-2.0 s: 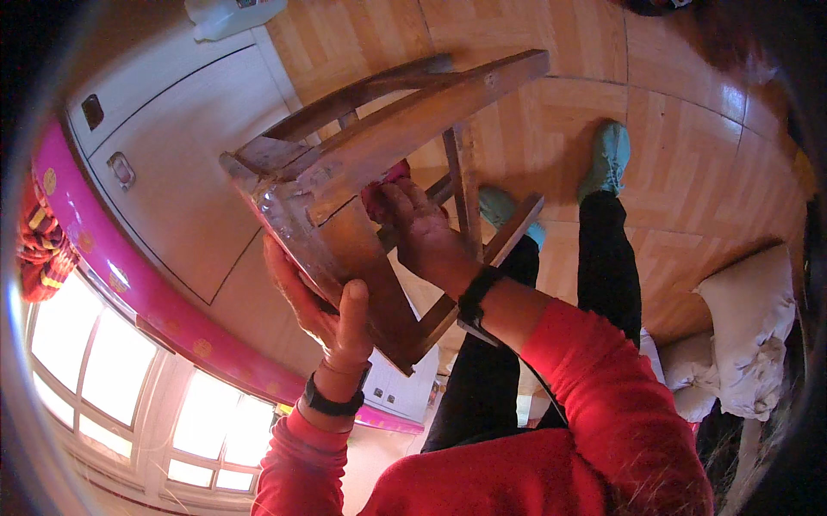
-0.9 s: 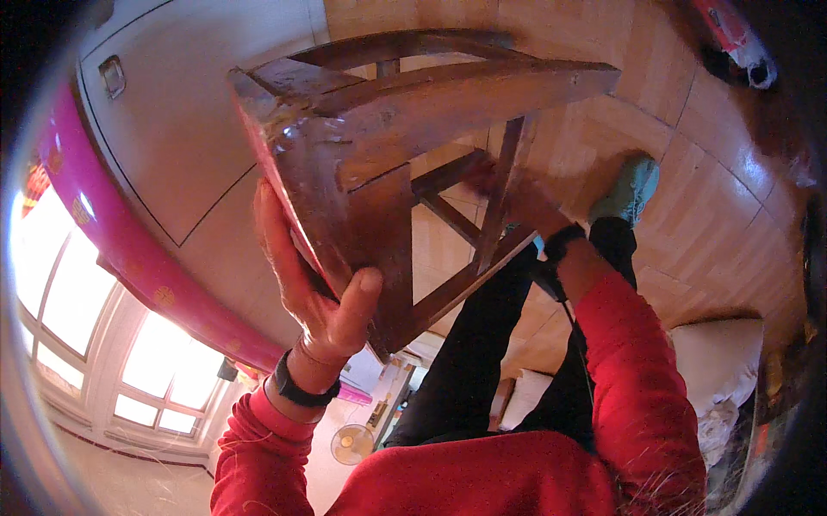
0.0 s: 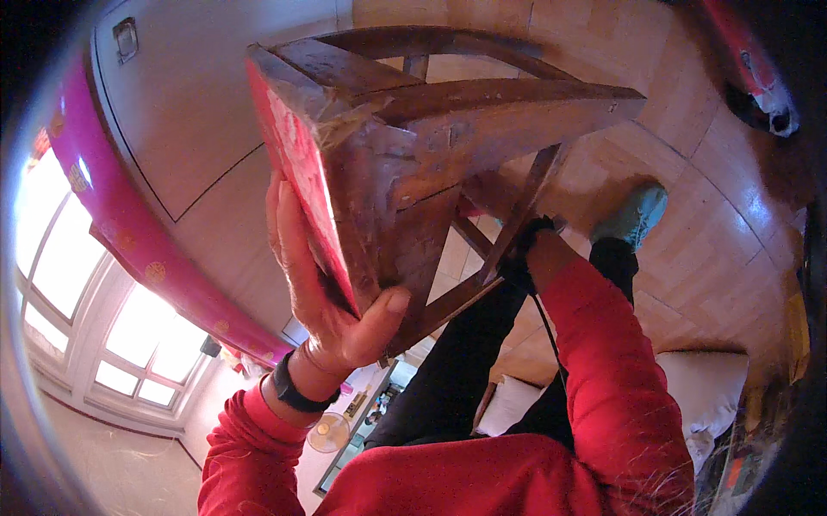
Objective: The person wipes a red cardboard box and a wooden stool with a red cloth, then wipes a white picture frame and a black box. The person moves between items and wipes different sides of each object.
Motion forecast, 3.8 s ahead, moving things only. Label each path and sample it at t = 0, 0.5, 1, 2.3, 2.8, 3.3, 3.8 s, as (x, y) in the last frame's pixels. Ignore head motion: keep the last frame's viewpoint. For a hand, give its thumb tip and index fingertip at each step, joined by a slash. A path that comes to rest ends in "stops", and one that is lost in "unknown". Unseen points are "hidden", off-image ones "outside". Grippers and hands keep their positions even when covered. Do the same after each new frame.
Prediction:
wooden stool with red cardboard top: (401, 168) (410, 180) (402, 172) (432, 196) (525, 222) (525, 231) (505, 220)
red cloth: (473, 200) (483, 213) (483, 189) (662, 345) (687, 435) (696, 478) outside
left hand: (395, 297)/(295, 190) (395, 292)/(290, 187) (389, 287)/(282, 177) (473, 292)/(354, 209) (634, 330)/(603, 275) (518, 395)/(516, 367) (348, 327)/(351, 320)
right hand: (454, 192)/(445, 182) (477, 232)/(464, 218) (492, 184)/(478, 171) (710, 379)/(700, 330) (712, 472)/(716, 438) (719, 506)/(728, 479) unknown

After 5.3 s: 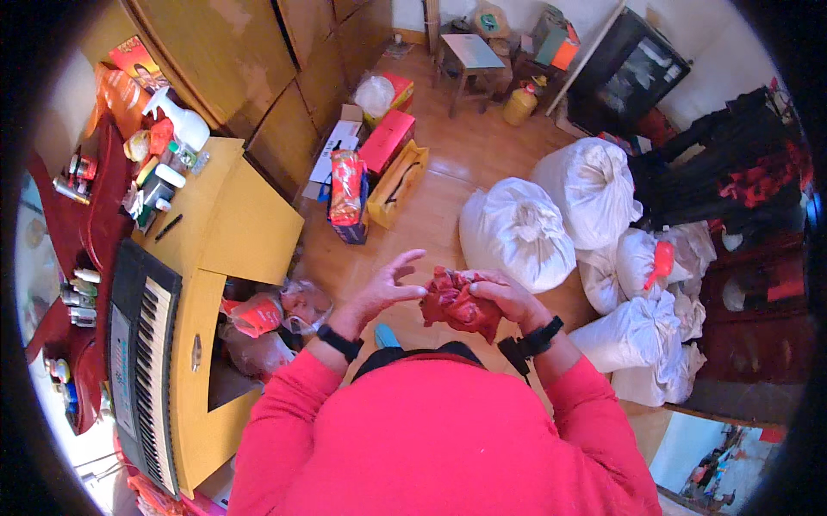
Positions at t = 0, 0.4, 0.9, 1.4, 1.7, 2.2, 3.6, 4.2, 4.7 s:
red cloth: (460, 301) (485, 231) (471, 151) (465, 84) (463, 64) (485, 50) (467, 41) (448, 43) (458, 55)
left hand: (424, 294)/(424, 255) (466, 231)/(467, 224) (455, 152)/(452, 147) (460, 95)/(454, 88) (452, 62)/(457, 68) (484, 53)/(476, 53) (448, 142)/(450, 145) (476, 91)/(475, 96) (473, 81)/(474, 84)
right hand: (473, 288)/(452, 282) (501, 219)/(487, 213) (479, 149)/(480, 133) (483, 86)/(472, 68) (477, 67)/(467, 50) (487, 49)/(481, 40) (462, 45)/(464, 42) (453, 44)/(447, 41) (459, 54)/(459, 56)

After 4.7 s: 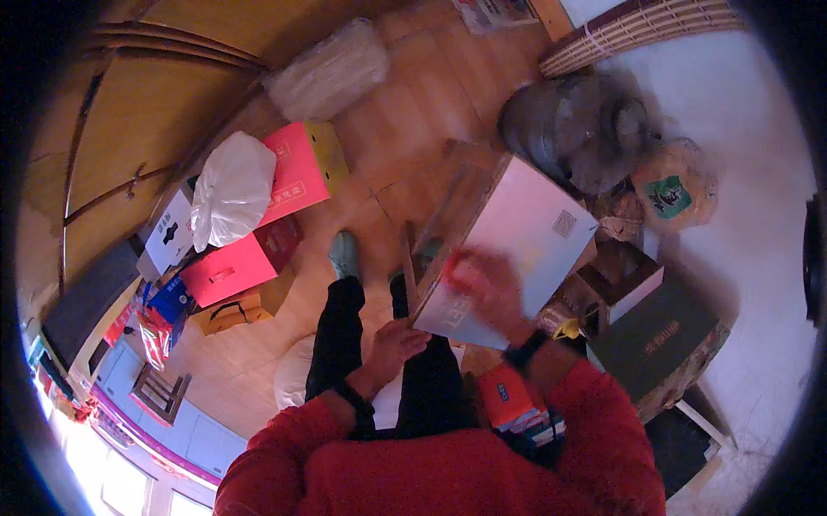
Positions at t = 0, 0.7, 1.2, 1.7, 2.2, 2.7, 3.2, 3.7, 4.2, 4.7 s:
red cloth: (457, 271) (568, 209) (580, 230) (547, 299) (565, 174) (438, 233) (458, 208) (440, 249) (463, 146) (468, 146)
wooden stool with pale pink-blue cardboard top: (491, 254) (491, 251) (508, 256) (517, 258) (489, 250) (471, 249) (484, 244) (496, 239) (498, 235) (507, 233)
left hand: (412, 333)/(419, 324) (407, 329)/(420, 324) (395, 322)/(411, 321) (402, 323)/(415, 325) (404, 329)/(418, 324) (418, 334)/(431, 325) (443, 330)/(441, 316) (454, 329)/(451, 327) (452, 333)/(454, 330) (454, 337)/(453, 330)
right hand: (462, 276)/(456, 275) (560, 217)/(557, 215) (581, 238)/(585, 234) (548, 310)/(555, 300) (567, 187)/(561, 159) (454, 234)/(434, 230) (473, 208)/(455, 208) (451, 242)/(436, 248) (470, 145)/(461, 144) (478, 143)/(467, 145)

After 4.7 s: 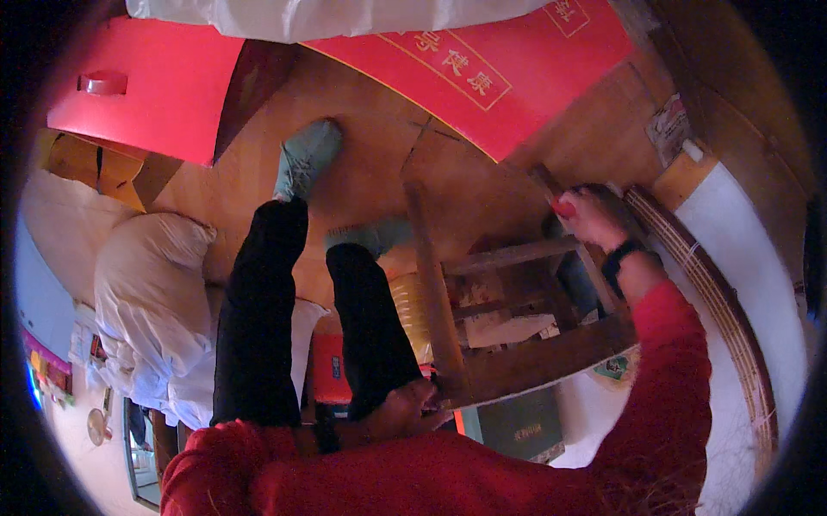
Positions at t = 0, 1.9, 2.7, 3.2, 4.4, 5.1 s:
red cloth: (563, 206) (477, 372) (578, 345) (535, 243) (596, 367) (540, 265)
wooden stool with pale pink-blue cardboard top: (523, 316) (525, 307) (521, 327) (516, 314) (495, 358) (433, 371)
left hand: (446, 416)/(437, 399) (454, 416)/(441, 403) (449, 413)/(435, 398) (448, 412)/(435, 398) (393, 408)/(399, 349) (371, 428)/(391, 380)
right hand: (575, 218)/(563, 205) (499, 377)/(475, 383) (585, 352)/(579, 347) (531, 269)/(532, 252) (585, 373)/(605, 361) (537, 272)/(551, 256)

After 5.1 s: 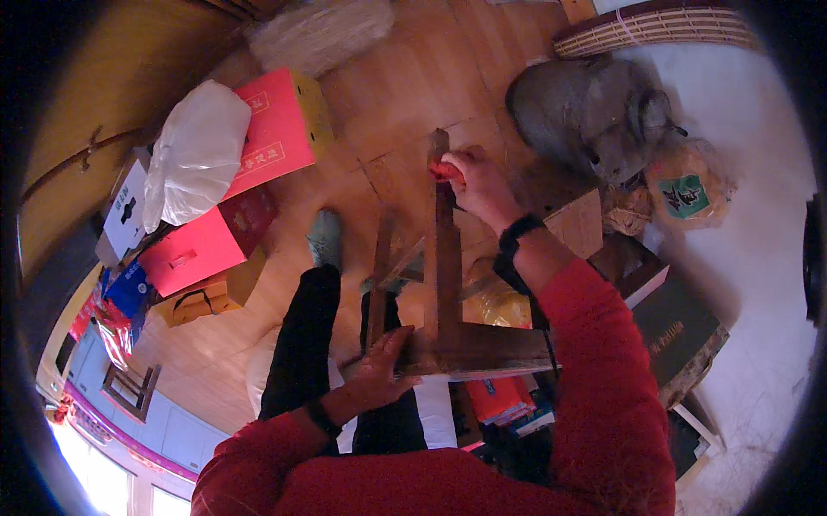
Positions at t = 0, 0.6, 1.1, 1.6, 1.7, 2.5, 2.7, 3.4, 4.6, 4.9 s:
red cloth: (446, 172) (476, 231) (533, 321) (540, 197) (536, 196) (508, 296) (496, 295) (450, 332) (466, 273) (464, 272)
wooden stool with pale pink-blue cardboard top: (450, 310) (457, 306) (468, 310) (474, 307) (473, 306) (463, 314) (462, 314) (450, 331) (444, 310) (445, 312)
left hand: (418, 381)/(408, 329) (412, 381)/(406, 331) (417, 380)/(411, 331) (408, 381)/(406, 332) (403, 382)/(400, 334) (388, 390)/(380, 336) (389, 394)/(381, 336) (356, 345)/(371, 342) (374, 338)/(379, 330) (374, 330)/(383, 330)
right hand: (452, 177)/(445, 159) (482, 249)/(483, 232) (527, 325)/(529, 316) (542, 200)/(547, 185) (539, 197)/(542, 186) (522, 284)/(517, 275) (500, 289)/(494, 286) (450, 335)/(447, 328) (457, 277)/(456, 271) (452, 281)/(451, 276)

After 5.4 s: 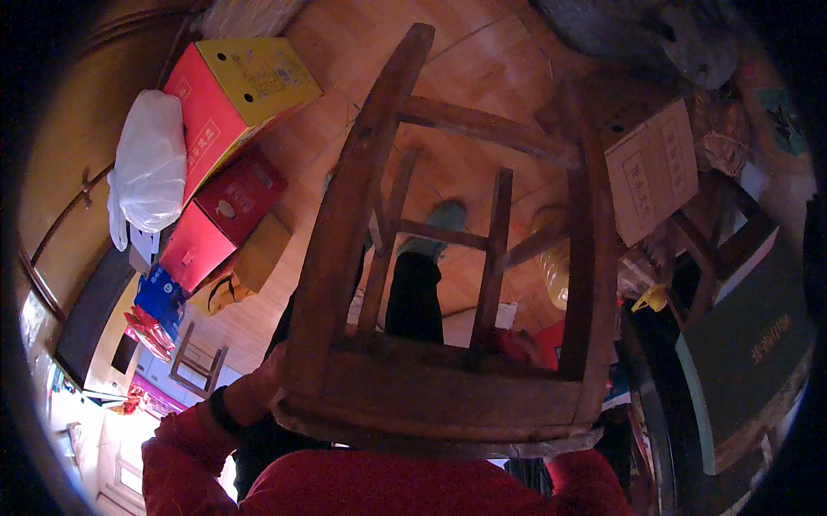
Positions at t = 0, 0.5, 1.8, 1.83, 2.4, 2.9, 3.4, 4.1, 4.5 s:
red cloth: (508, 343) (490, 335) (641, 285) (642, 285) (607, 321) (568, 327) (525, 320) (555, 255) (566, 248)
wooden stool with pale pink-blue cardboard top: (452, 310) (465, 309) (503, 274) (503, 274) (457, 185) (414, 133) (496, 182) (514, 177) (522, 179)
left hand: (315, 361)/(347, 329) (328, 383)/(346, 325) (380, 390)/(370, 304) (380, 388)/(370, 302) (311, 227)/(311, 142) (255, 127)/(276, 94) (466, 184)/(462, 47) (492, 203)/(513, 102) (485, 212)/(518, 120)
right hand: (492, 365)/(484, 356) (486, 338)/(474, 327) (628, 305)/(612, 290) (632, 305)/(618, 289) (626, 330)/(621, 315) (584, 342)/(581, 320) (524, 338)/(533, 311) (530, 265)/(572, 252) (549, 276)/(570, 258)

